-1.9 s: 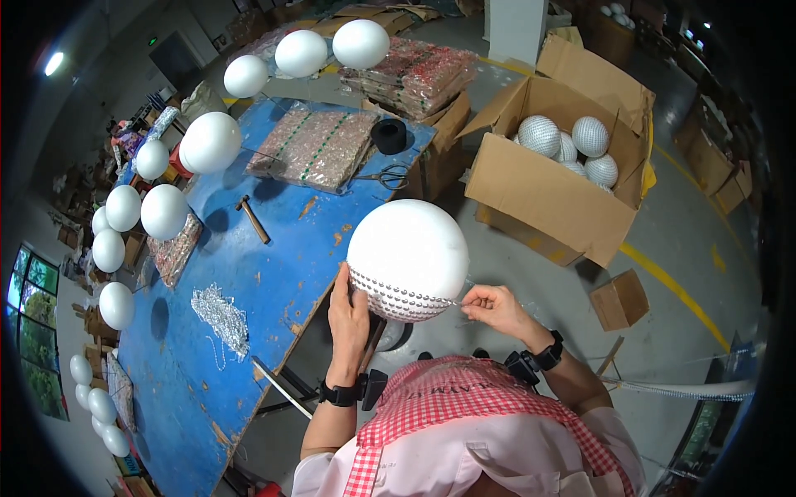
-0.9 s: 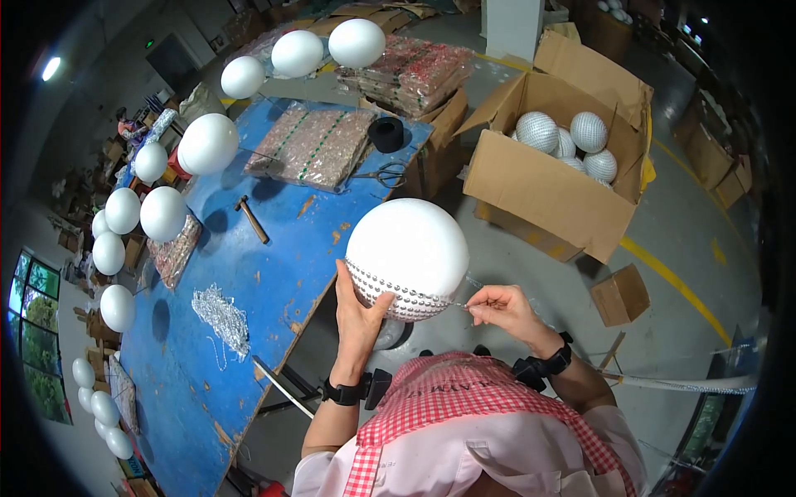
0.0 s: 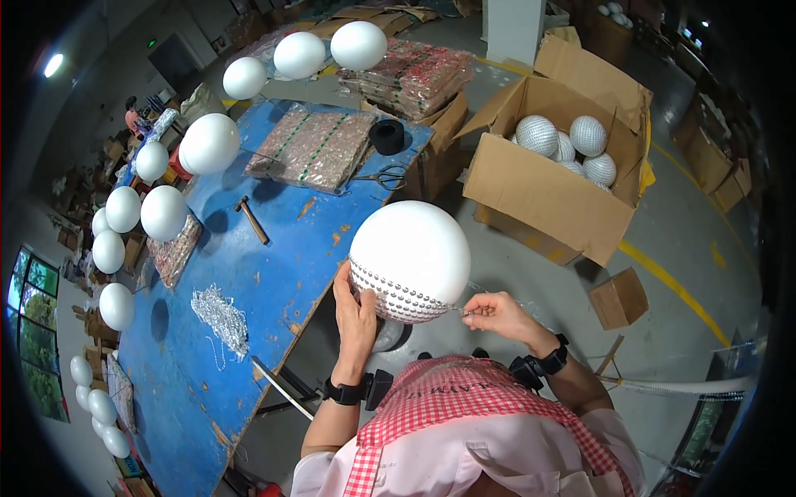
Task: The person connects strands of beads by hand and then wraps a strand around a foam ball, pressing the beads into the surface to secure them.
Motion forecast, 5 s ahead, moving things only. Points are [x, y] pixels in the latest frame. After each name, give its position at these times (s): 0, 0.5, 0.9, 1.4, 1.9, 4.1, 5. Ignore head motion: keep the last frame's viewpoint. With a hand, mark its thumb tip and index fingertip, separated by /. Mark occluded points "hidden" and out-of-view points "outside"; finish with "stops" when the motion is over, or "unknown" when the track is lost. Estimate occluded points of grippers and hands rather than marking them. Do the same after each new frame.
left hand: [378, 285]/[348, 264] [390, 284]/[349, 261] [376, 282]/[349, 269] [401, 290]/[355, 266] [390, 284]/[354, 265] [413, 296]/[349, 262] [413, 299]/[346, 265]

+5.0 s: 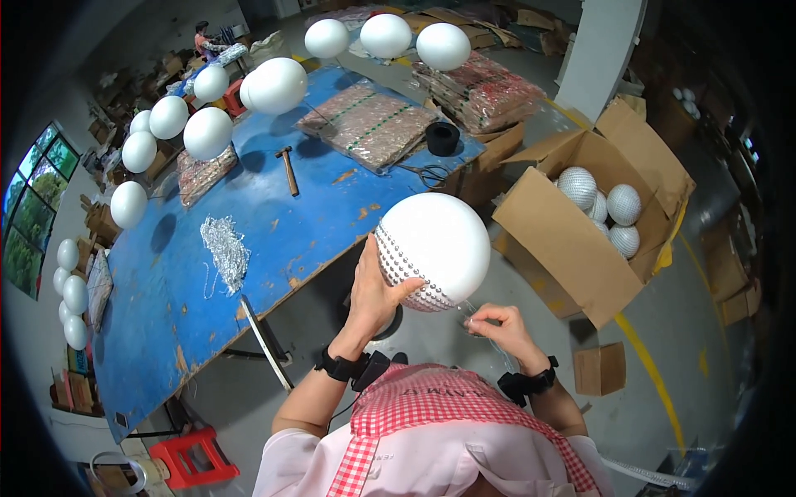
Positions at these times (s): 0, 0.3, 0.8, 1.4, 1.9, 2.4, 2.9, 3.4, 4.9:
silver bead strand: [463, 312] [463, 308] [462, 309] [465, 307] [463, 309] [466, 307] [465, 306] [467, 302] [469, 293]
left hand: [423, 285]/[372, 234] [415, 275]/[368, 237] [402, 267]/[371, 248] [405, 275]/[363, 239] [409, 282]/[367, 238] [392, 268]/[368, 246] [398, 274]/[364, 238] [397, 270]/[361, 241] [407, 275]/[366, 239]
right hand: [470, 326]/[470, 325] [470, 323]/[471, 324] [468, 322]/[470, 324] [470, 317]/[472, 320] [467, 322]/[469, 325] [471, 319]/[473, 320] [473, 320]/[474, 323] [476, 311]/[477, 315] [478, 305]/[478, 307]

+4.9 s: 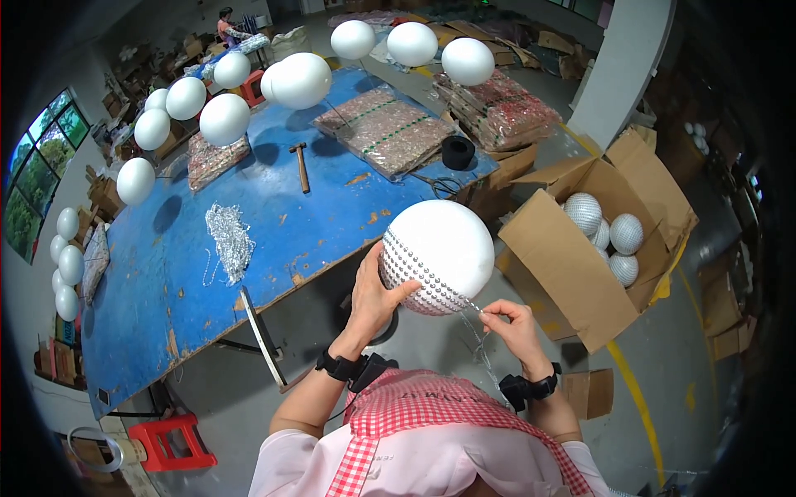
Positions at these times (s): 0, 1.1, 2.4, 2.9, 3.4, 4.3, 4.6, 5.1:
left hand: [417, 283]/[380, 244] [422, 286]/[383, 242] [423, 285]/[384, 240] [428, 296]/[392, 245] [433, 295]/[390, 246] [429, 298]/[392, 245] [428, 293]/[390, 243] [405, 276]/[384, 254]
right hand: [483, 319]/[482, 321] [484, 325]/[485, 328] [481, 322]/[480, 324] [486, 315]/[478, 321] [477, 329]/[475, 330] [484, 324]/[477, 329] [475, 328]/[473, 330] [472, 329]/[468, 333]

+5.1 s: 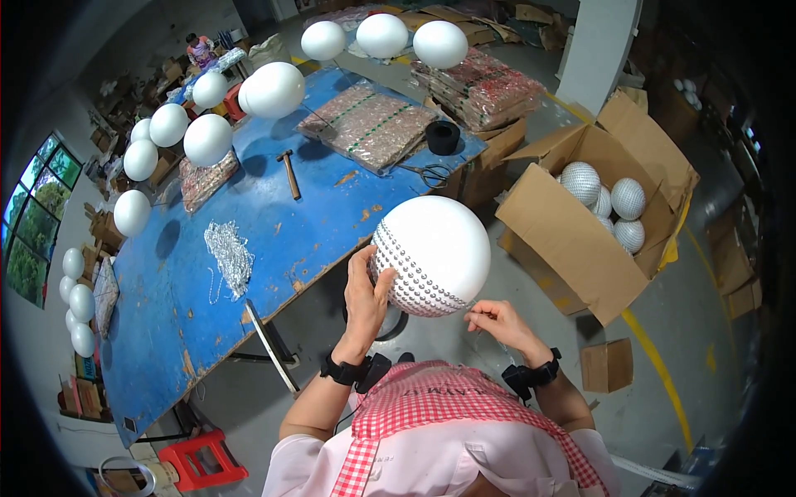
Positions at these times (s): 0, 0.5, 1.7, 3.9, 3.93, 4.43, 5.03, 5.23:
left hand: [395, 272]/[372, 252] [424, 288]/[372, 244] [417, 281]/[372, 238] [407, 278]/[356, 237] [408, 280]/[359, 237] [406, 277]/[364, 250] [417, 273]/[367, 244] [408, 266]/[367, 241]
right hand: [472, 317]/[469, 321] [478, 315]/[473, 313] [477, 308]/[471, 311] [475, 309]/[473, 309] [475, 308]/[473, 309] [483, 309]/[484, 310] [491, 304]/[485, 309] [481, 307]/[477, 309]

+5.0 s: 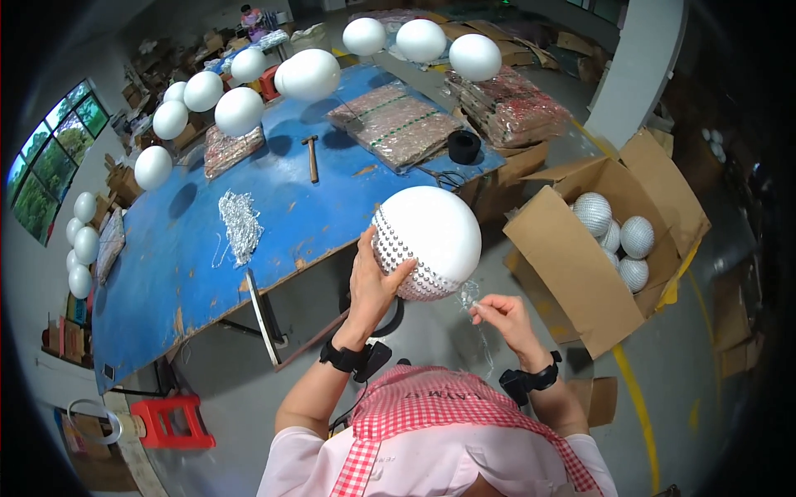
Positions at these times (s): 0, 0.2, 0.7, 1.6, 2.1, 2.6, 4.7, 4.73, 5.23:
silver bead strand: [466, 297] [460, 298] [452, 294] [470, 281] [452, 289] [456, 291] [451, 287] [451, 287] [445, 293]
left hand: [413, 263]/[371, 229] [407, 255]/[372, 226] [413, 260]/[377, 215] [418, 254]/[404, 215] [421, 271]/[398, 219] [410, 264]/[378, 220] [414, 261]/[382, 223] stops
right hand: [480, 307]/[474, 311] [470, 309]/[467, 311] [462, 295]/[455, 297] [483, 288]/[472, 297] [460, 301]/[457, 303] [462, 306]/[462, 305] [456, 293]/[455, 288] [456, 292]/[456, 285] [451, 300]/[445, 313]

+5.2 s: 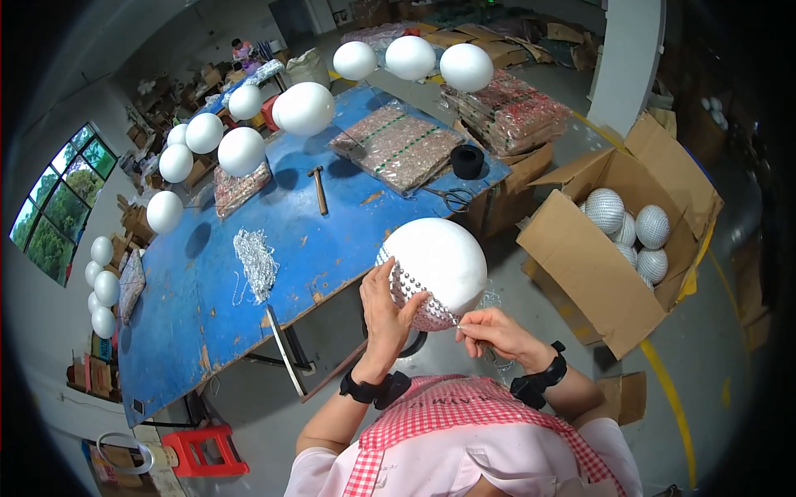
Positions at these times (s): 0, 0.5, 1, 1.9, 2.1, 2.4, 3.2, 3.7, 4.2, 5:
silver bead strand: [455, 322] [463, 317] [463, 317] [460, 325] [462, 318] [466, 317] [471, 317] [469, 321] stops
right hand: [461, 328]/[457, 341] [470, 318]/[465, 331] [469, 323]/[469, 322] [469, 332]/[463, 339] [467, 328]/[463, 334] [472, 320]/[469, 325] [470, 326]/[467, 332] [478, 332]/[477, 323] [470, 337]/[467, 329] [468, 330]/[465, 334]

